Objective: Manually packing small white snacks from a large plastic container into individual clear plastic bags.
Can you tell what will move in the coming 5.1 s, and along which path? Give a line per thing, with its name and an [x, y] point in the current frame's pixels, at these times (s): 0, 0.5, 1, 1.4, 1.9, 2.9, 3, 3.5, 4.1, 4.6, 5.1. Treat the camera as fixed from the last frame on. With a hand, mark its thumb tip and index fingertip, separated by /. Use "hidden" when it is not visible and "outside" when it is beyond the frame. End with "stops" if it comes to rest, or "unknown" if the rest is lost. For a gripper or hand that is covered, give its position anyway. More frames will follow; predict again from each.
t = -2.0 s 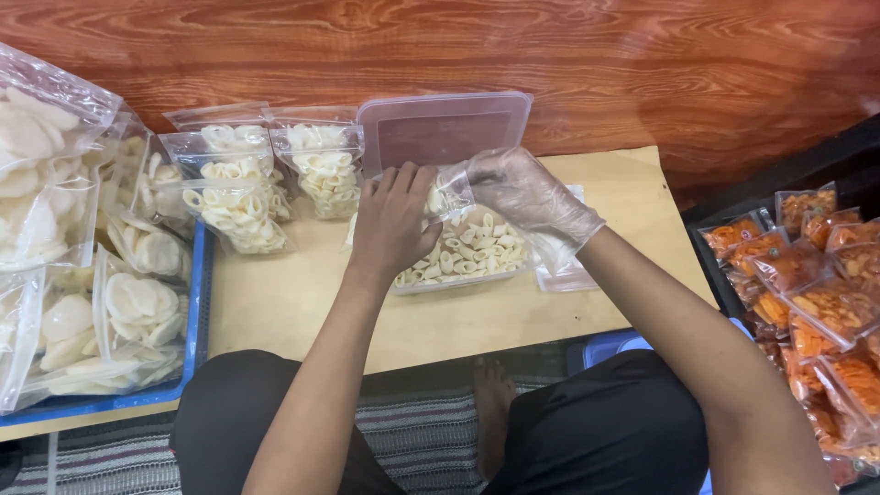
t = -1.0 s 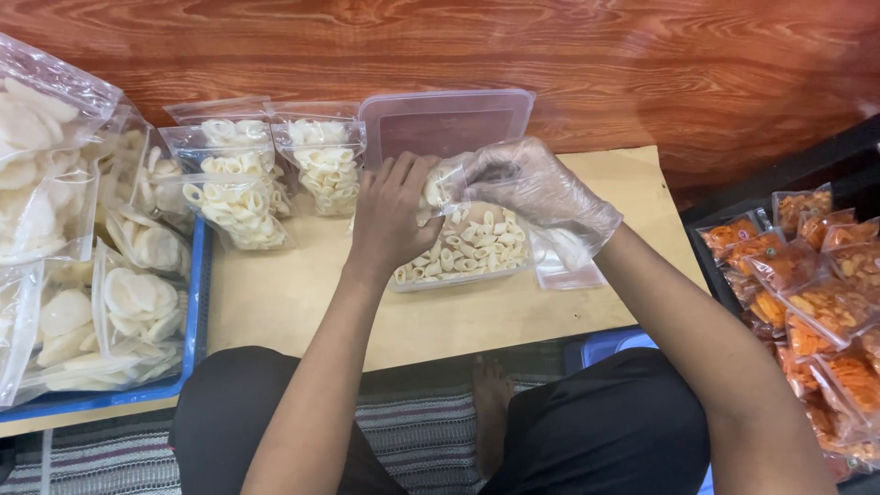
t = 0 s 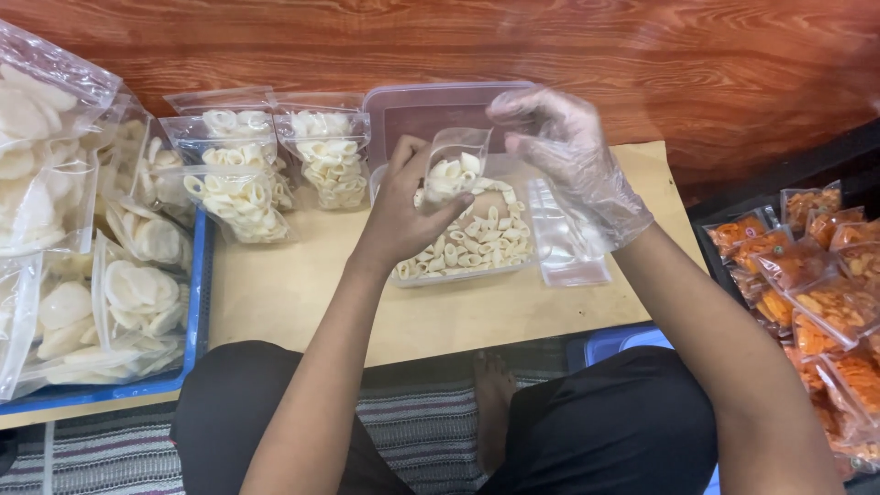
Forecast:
clear zip bag of white ring snacks: [452, 175] [459, 192] [463, 201] [461, 206] [462, 202] [457, 201] [458, 202] [448, 204] [443, 209] [443, 219] [444, 221]
left hand: [471, 200]/[459, 147] [469, 212]/[464, 162] [471, 221]/[468, 172] [477, 223]/[474, 177] [476, 219]/[474, 173] [468, 221]/[466, 177] [467, 219]/[464, 176] [458, 183]/[452, 151] [466, 197]/[460, 161] [467, 206]/[463, 174] [471, 212]/[466, 184]
right hand: [500, 148]/[501, 118] [499, 134]/[479, 149] [484, 159]/[479, 174] [475, 164]/[463, 172] [489, 132]/[467, 140] [486, 149]/[474, 163] [487, 145]/[476, 164] [476, 183]/[472, 154] [478, 155]/[464, 150] [464, 167]/[455, 171] [448, 167]/[441, 165]

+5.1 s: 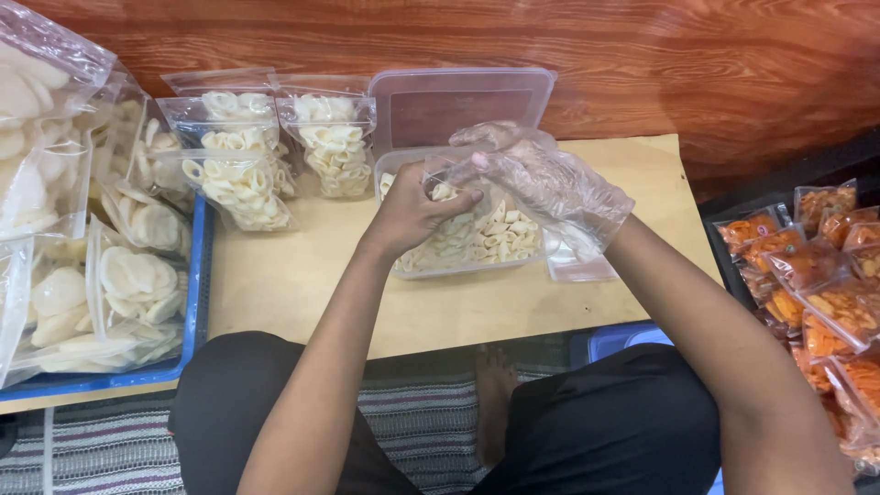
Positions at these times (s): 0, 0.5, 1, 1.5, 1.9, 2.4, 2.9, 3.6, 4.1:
left hand: [477, 204]/[473, 175] [478, 192]/[473, 164] [473, 186]/[470, 161] [450, 171]/[443, 153] [451, 177]/[443, 165] [452, 180]/[447, 171] [459, 189]/[454, 178] [459, 187]/[455, 178] [458, 178]/[461, 173]
right hand: [456, 157]/[447, 154] [479, 151]/[461, 164] [485, 137]/[467, 170] [476, 168]/[477, 146] [471, 184]/[472, 173] [465, 179]/[464, 167] [459, 189]/[462, 180] [460, 190]/[458, 181] [464, 183]/[463, 172]

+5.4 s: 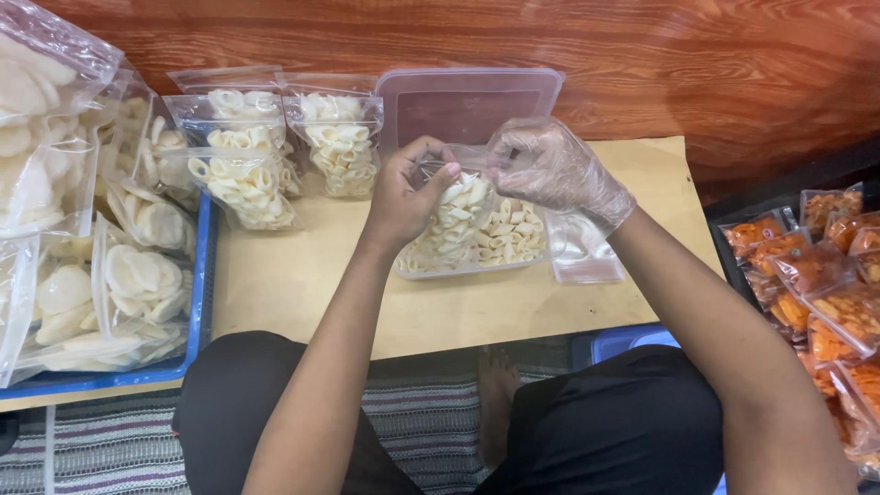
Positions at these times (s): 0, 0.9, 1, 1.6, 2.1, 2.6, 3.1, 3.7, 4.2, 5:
left hand: [458, 169]/[456, 168] [459, 171]/[456, 168] [453, 166]/[451, 162] [454, 167]/[457, 167] [449, 163]/[448, 161] [453, 166]/[449, 166] [448, 164]/[448, 164] [448, 163]/[453, 166] [447, 163]/[449, 164] [433, 156]/[436, 159]
right hand: [487, 177]/[498, 173] [476, 175]/[489, 178] [479, 174]/[489, 174] [461, 180]/[482, 168] [469, 166]/[486, 166] [460, 176]/[471, 166] [457, 177]/[471, 166] [461, 173]/[473, 167] [464, 178]/[482, 169] [473, 175]/[485, 170]

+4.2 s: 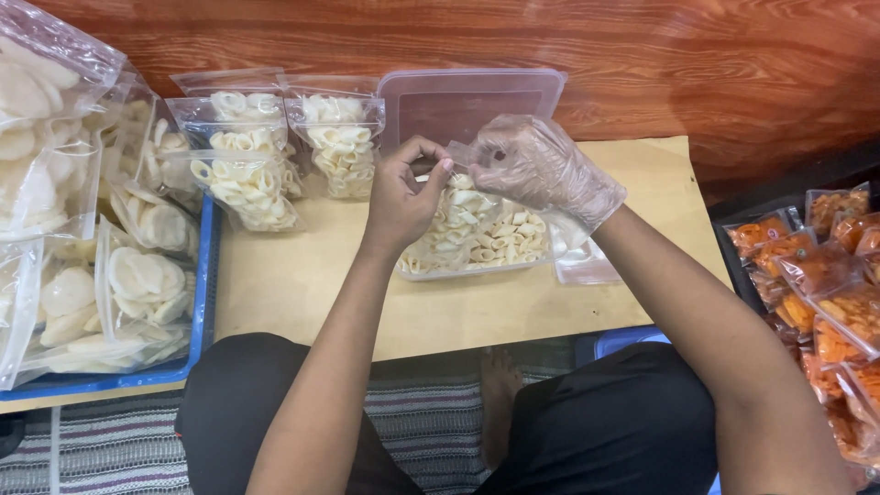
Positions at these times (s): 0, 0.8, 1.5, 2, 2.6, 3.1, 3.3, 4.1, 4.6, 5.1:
clear zip bag of white ring snacks: [458, 209] [453, 204] [451, 197] [448, 190] [460, 181] [456, 181] [456, 178] [385, 161] [332, 167] [318, 179]
left hand: [447, 163]/[450, 164] [434, 156]/[437, 159] [423, 148]/[426, 150] [414, 143]/[419, 145] [463, 203]/[452, 180] [469, 217]/[459, 184] [471, 221]/[462, 191] [412, 207]/[399, 161] [352, 232]/[307, 204] [396, 264]/[385, 244]
right hand: [464, 177]/[483, 168] [474, 175]/[486, 169] [482, 170]/[488, 169] [489, 161]/[490, 159] [491, 130]/[496, 129] [475, 133]/[481, 136] [477, 127]/[483, 128] [414, 123]/[409, 105] [384, 123]/[380, 116] [349, 145]/[351, 134]

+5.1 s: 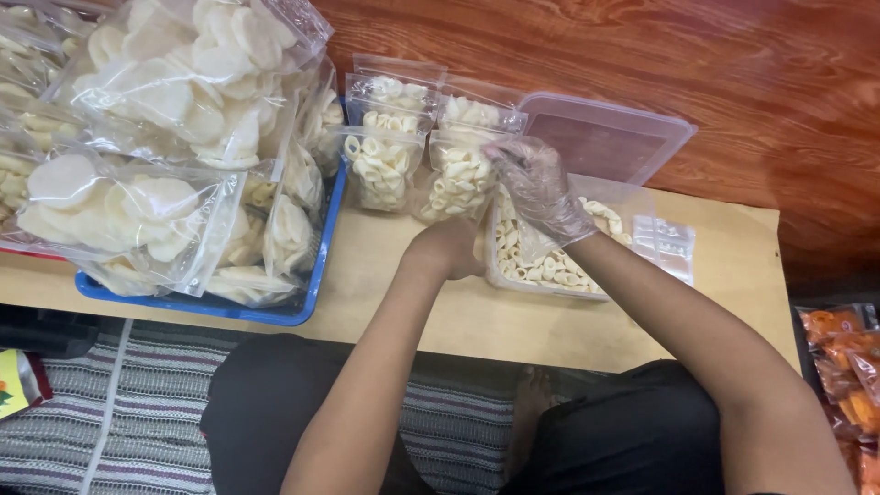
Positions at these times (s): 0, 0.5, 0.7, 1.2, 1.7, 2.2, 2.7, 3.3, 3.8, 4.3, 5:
clear zip bag of white ring snacks: [461, 175] [459, 176] [462, 176] [575, 191] stops
empty clear zip bag: [664, 250] [664, 250] [664, 250] [664, 250] [664, 250] [605, 185] [610, 190] [610, 192] [753, 212] outside [795, 204]
left hand: [480, 268]/[469, 247] [472, 269]/[460, 246] [472, 272]/[458, 249] [504, 243]/[482, 234] [570, 266]/[586, 250] [545, 247]/[551, 240] [543, 245]/[541, 249] [539, 246]/[540, 246] [599, 226]/[594, 224] [599, 173]/[593, 178] [633, 214]/[620, 215]
right hand: [483, 150]/[487, 141] [483, 156]/[494, 138] [484, 155]/[496, 136] [512, 129]/[512, 126] [570, 125]/[566, 135] [557, 159]/[559, 156] [556, 161]/[559, 157] [550, 147]/[563, 151] [674, 67]/[626, 101] [670, 190]/[667, 172] [645, 176]/[652, 155]

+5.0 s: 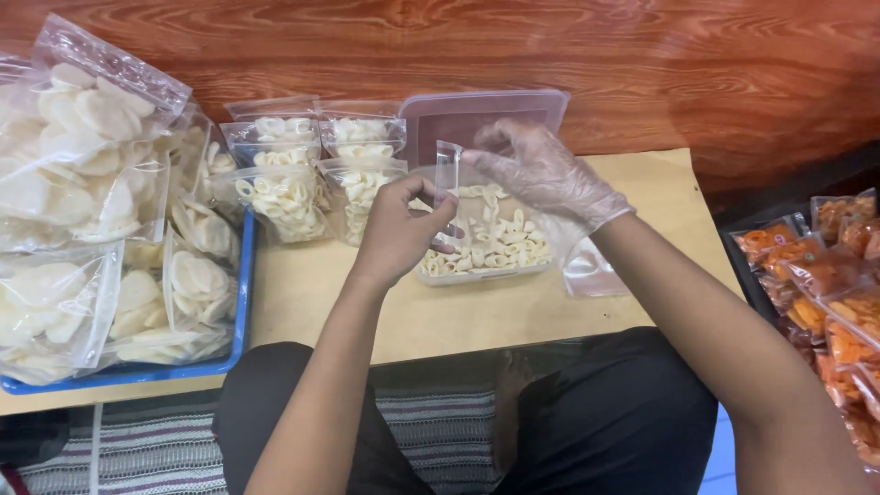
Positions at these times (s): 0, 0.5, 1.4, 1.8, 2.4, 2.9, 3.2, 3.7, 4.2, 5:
empty clear zip bag: [447, 186] [460, 193] [433, 201] [428, 202] [430, 203] [420, 207] [419, 205] [416, 206] [418, 201] [415, 199]
left hand: [458, 202]/[455, 204] [466, 224]/[459, 213] [461, 235]/[455, 218] [460, 225]/[455, 215] [457, 231]/[453, 219] [443, 205]/[448, 217] [445, 204]/[449, 213] [446, 213]/[447, 219] [453, 204]/[453, 214] [454, 205]/[453, 211]
right hand: [468, 163]/[480, 140] [445, 211]/[452, 185] [450, 221]/[448, 201] [451, 221]/[451, 206] [452, 223]/[450, 210] [442, 232]/[439, 209] [448, 225]/[449, 202] [440, 229]/[440, 208] [457, 225]/[444, 216] [452, 227]/[444, 213]

